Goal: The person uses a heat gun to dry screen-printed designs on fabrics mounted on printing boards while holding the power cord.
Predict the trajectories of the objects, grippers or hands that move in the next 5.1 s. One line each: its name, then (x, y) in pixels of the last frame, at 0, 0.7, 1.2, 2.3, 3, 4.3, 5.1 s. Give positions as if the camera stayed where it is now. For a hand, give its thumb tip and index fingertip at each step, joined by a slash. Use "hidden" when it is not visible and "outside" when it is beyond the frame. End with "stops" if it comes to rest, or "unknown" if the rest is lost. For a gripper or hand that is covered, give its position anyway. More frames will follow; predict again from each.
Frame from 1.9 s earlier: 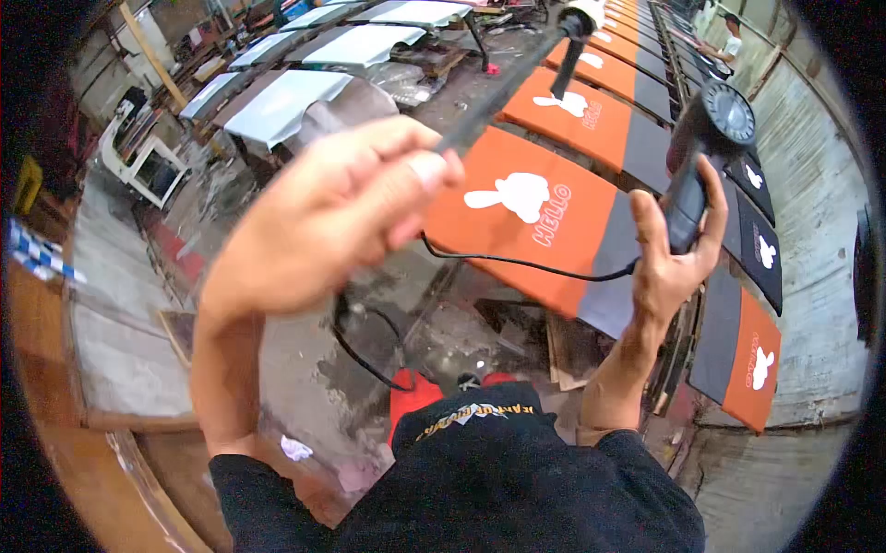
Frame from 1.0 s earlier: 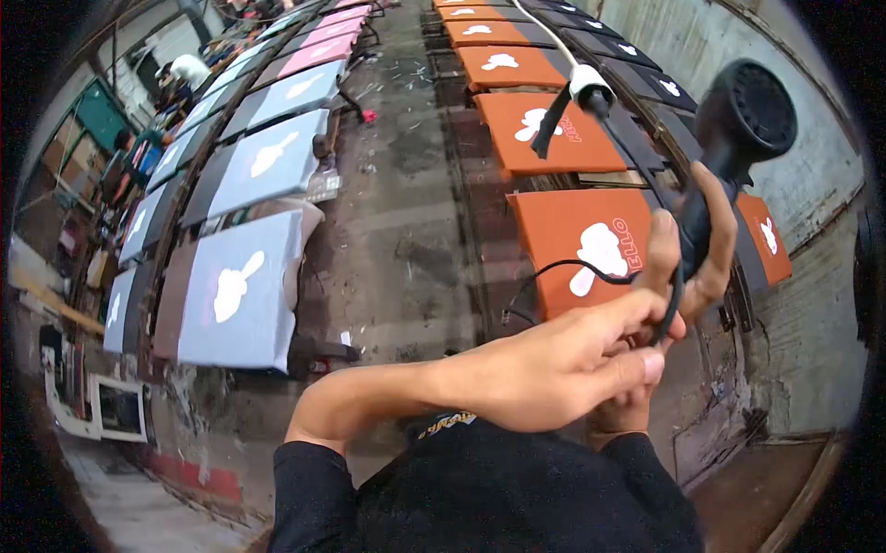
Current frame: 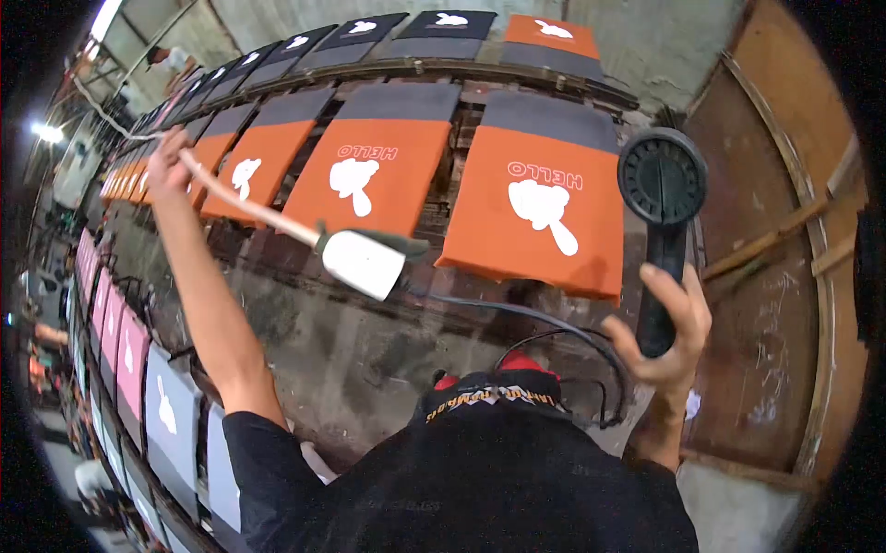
black heat gun: (663, 207) (611, 127) (565, 111) (581, 117) (566, 115) (599, 119) (517, 99)
white extension cord with socket: (263, 214) (208, 352) (199, 350) (212, 308) (210, 310) (208, 301) (205, 303)
left hand: (168, 130)/(174, 129) (120, 298)/(121, 284) (123, 276)/(125, 265) (148, 254)/(155, 248) stops
right hand: (616, 319)/(643, 269) (621, 165)/(625, 136) (595, 149)/(583, 122) (600, 159)/(595, 131) (591, 156)/(583, 129) (616, 153)/(613, 129) (537, 134)/(529, 109)

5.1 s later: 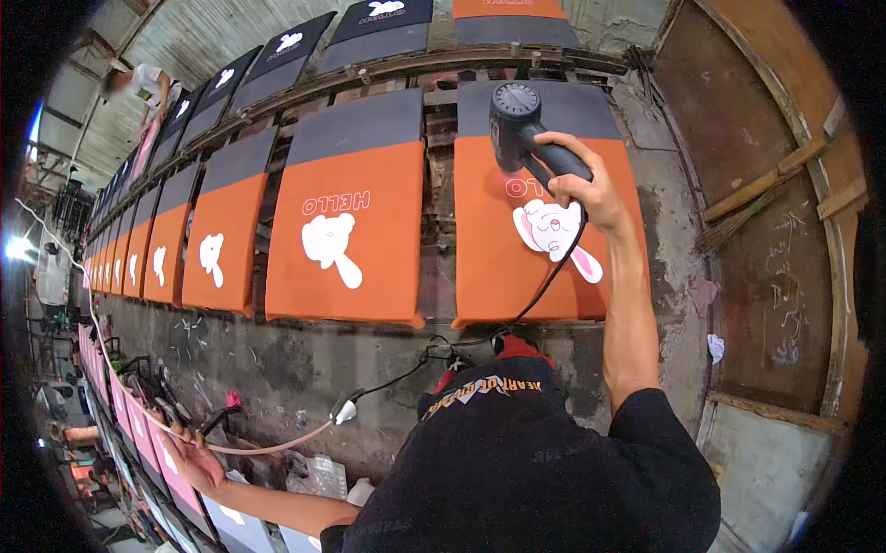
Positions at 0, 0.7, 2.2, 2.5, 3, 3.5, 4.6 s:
black heat gun: (521, 133) (617, 153) (562, 198) (556, 194) (563, 176) (592, 177) (639, 252)
white extension cord with socket: (235, 451) (236, 441) (234, 438) (234, 436) (232, 442) (230, 429) (226, 410)
left hand: (161, 436)/(157, 413) (162, 426)/(158, 404) (163, 423)/(159, 399) (163, 417)/(160, 398) (164, 427)/(162, 406) (161, 413)/(159, 391) (155, 382)/(153, 360)
right hand: (557, 183)/(538, 143) (644, 211)/(635, 169) (601, 277)/(586, 224) (596, 273)/(582, 221) (604, 241)/(590, 195) (618, 249)/(611, 202) (657, 336)/(658, 284)

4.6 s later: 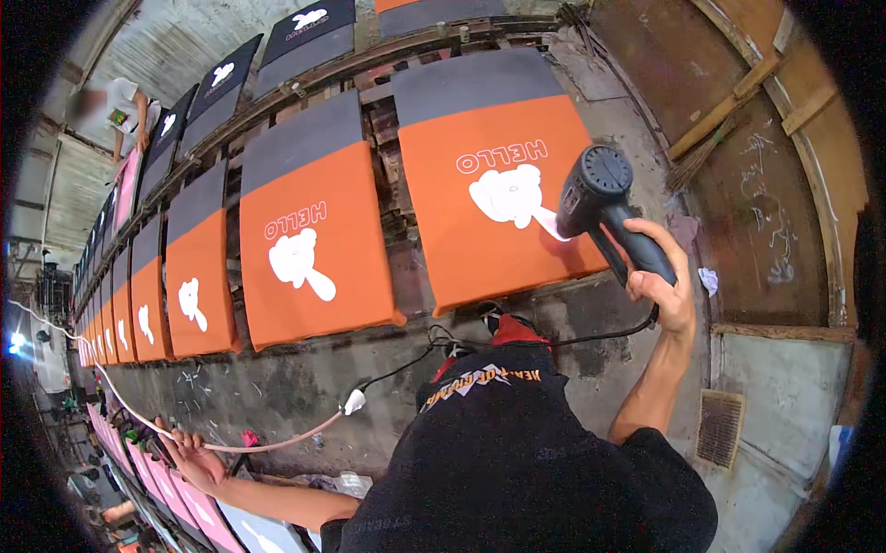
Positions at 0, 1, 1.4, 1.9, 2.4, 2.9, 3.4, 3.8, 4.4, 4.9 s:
black heat gun: (599, 198) (571, 168) (613, 184) (556, 161) (589, 182) (501, 171) (209, 351) (153, 390) (120, 413) (109, 407)
white extension cord with socket: (235, 449) (236, 457) (236, 446) (236, 451) (236, 449) (241, 470) (213, 503) (171, 495) (118, 481) (105, 467)
left hand: (162, 438)/(156, 418) (163, 446)/(156, 427) (160, 438)/(152, 418) (164, 442)/(155, 421) (167, 447)/(163, 428) (174, 465)/(165, 446) (161, 494)/(156, 479) (135, 493)/(132, 482) (97, 496)/(92, 488) unknown
right hand: (638, 280)/(627, 227) (611, 247)/(598, 195) (647, 270)/(637, 213) (606, 238)/(588, 185) (636, 264)/(620, 208) (548, 251)/(534, 193) (251, 422)/(248, 354) (164, 399)/(166, 382) (124, 410)/(122, 407) (112, 405)/(112, 404)

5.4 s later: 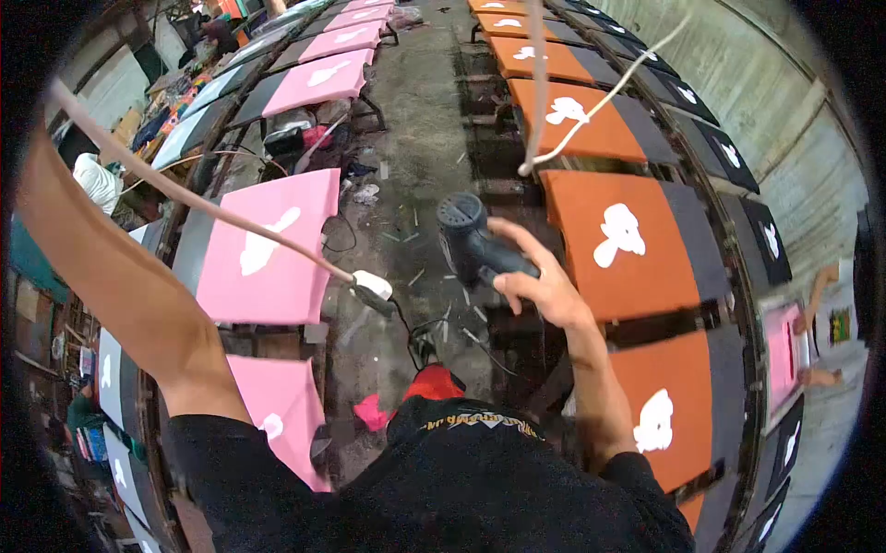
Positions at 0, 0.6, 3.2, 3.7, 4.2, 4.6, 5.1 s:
black heat gun: (471, 238) (449, 9) outside outside outside outside outside
white extension cord with socket: (187, 198) (304, 13) outside outside outside outside outside
right hand: (498, 285)/(492, 228) (470, 9)/outside outside outside outside outside outside

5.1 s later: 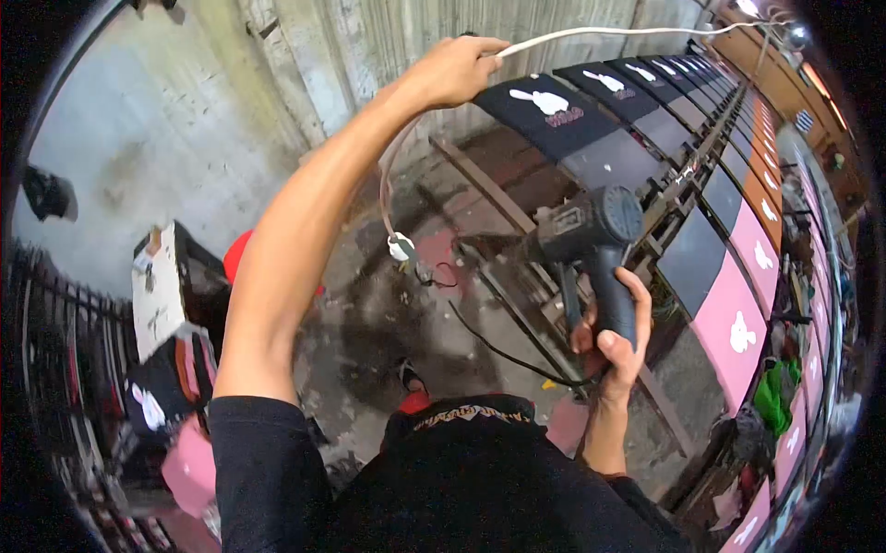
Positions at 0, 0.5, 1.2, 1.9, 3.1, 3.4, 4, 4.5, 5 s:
black heat gun: (592, 235) (460, 82) (456, 27) (487, 5) outside outside (531, 28) (557, 44) (561, 51)
white extension cord with socket: (533, 43) (345, 50) outside outside (556, 23) (559, 17) (561, 3) (561, 2) outside
left hand: (501, 61)/(509, 43) outside outside outside (518, 17)/(522, 21) (529, 13)/(527, 16) outside/(542, 4) outside/(559, 7) outside/(562, 3)
right hand: (609, 332)/(617, 268) (434, 124)/(491, 111) (421, 29)/(464, 41) outside/(481, 15) outside outside (494, 5)/(507, 21) (523, 23)/(541, 42) (534, 34)/(548, 52)

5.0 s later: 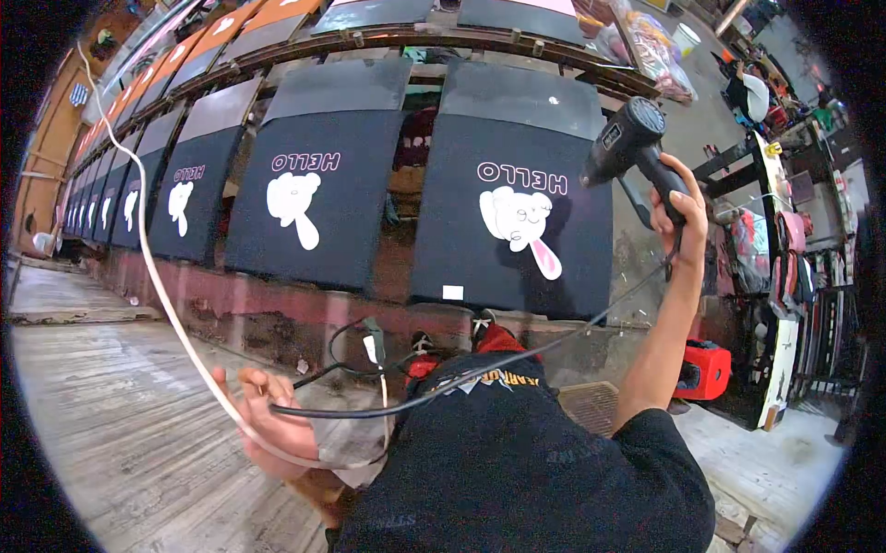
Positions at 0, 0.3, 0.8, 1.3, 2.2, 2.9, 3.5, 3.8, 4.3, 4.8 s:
black heat gun: (631, 144) (607, 139) (554, 115) (496, 116) (617, 144) (522, 113) (525, 121) (578, 134) (620, 133) (536, 114)
white extension cord with socket: (180, 332) (204, 324) (193, 318) (201, 329) (213, 291) (204, 312) (186, 309) (196, 295) (206, 284) (194, 305)
left hand: (228, 404)/(215, 359) (232, 391)/(239, 350) (235, 393)/(258, 396) (242, 391)/(255, 371) (259, 359)/(264, 328) (254, 381)/(237, 345) (233, 384)/(260, 385) (242, 362)/(268, 367) (251, 351)/(277, 362) (241, 371)/(267, 380)
right hand: (678, 192)/(663, 158) (653, 183)/(637, 150) (586, 156)/(577, 124) (554, 159)/(529, 122) (653, 199)/(644, 158) (577, 160)/(556, 123) (579, 173)/(557, 137) (624, 192)/(608, 154) (649, 185)/(643, 149) (586, 162)/(568, 125)

